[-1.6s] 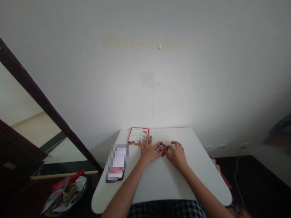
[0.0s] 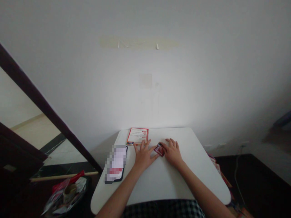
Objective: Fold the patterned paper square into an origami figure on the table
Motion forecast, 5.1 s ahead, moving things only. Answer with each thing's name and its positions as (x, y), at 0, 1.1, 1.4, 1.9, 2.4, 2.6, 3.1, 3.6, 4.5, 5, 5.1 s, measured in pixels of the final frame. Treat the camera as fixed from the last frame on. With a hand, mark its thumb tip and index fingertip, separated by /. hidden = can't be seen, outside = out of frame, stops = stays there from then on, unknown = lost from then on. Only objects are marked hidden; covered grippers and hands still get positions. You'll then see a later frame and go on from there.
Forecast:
right hand: (164, 148)/(161, 143) (164, 148)/(161, 143) (164, 147)/(164, 142) (169, 147)/(166, 144) (168, 146)/(166, 144) (167, 146)/(165, 144) (166, 147)/(165, 145) stops

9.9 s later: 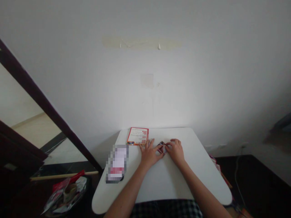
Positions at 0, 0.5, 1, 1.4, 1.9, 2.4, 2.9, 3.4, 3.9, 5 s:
right hand: (167, 146)/(166, 144) (166, 149)/(166, 144) (166, 149)/(166, 144) (165, 151)/(166, 144) (164, 153)/(166, 145) (167, 147)/(167, 145) (166, 151)/(166, 145) (166, 152)/(166, 145) (166, 151)/(167, 144) (168, 144)/(167, 143)

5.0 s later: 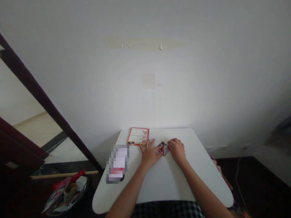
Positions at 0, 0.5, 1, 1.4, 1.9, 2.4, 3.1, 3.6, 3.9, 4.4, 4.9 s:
right hand: (169, 144)/(168, 143) (168, 146)/(167, 144) (167, 149)/(167, 145) (165, 154)/(167, 145) (165, 154)/(166, 144) (166, 151)/(165, 146) (168, 151)/(164, 149) (166, 152)/(164, 151) (166, 152)/(165, 152) (166, 151)/(167, 150) (166, 150)/(167, 150)

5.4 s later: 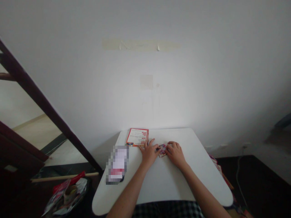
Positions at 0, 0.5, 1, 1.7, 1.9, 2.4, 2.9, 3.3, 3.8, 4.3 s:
right hand: (166, 150)/(166, 149) (166, 150)/(166, 149) (166, 150)/(164, 147) (166, 150)/(164, 147) (165, 149)/(164, 147) (164, 147)/(162, 146) (163, 146)/(160, 145) (163, 145)/(160, 142) stops

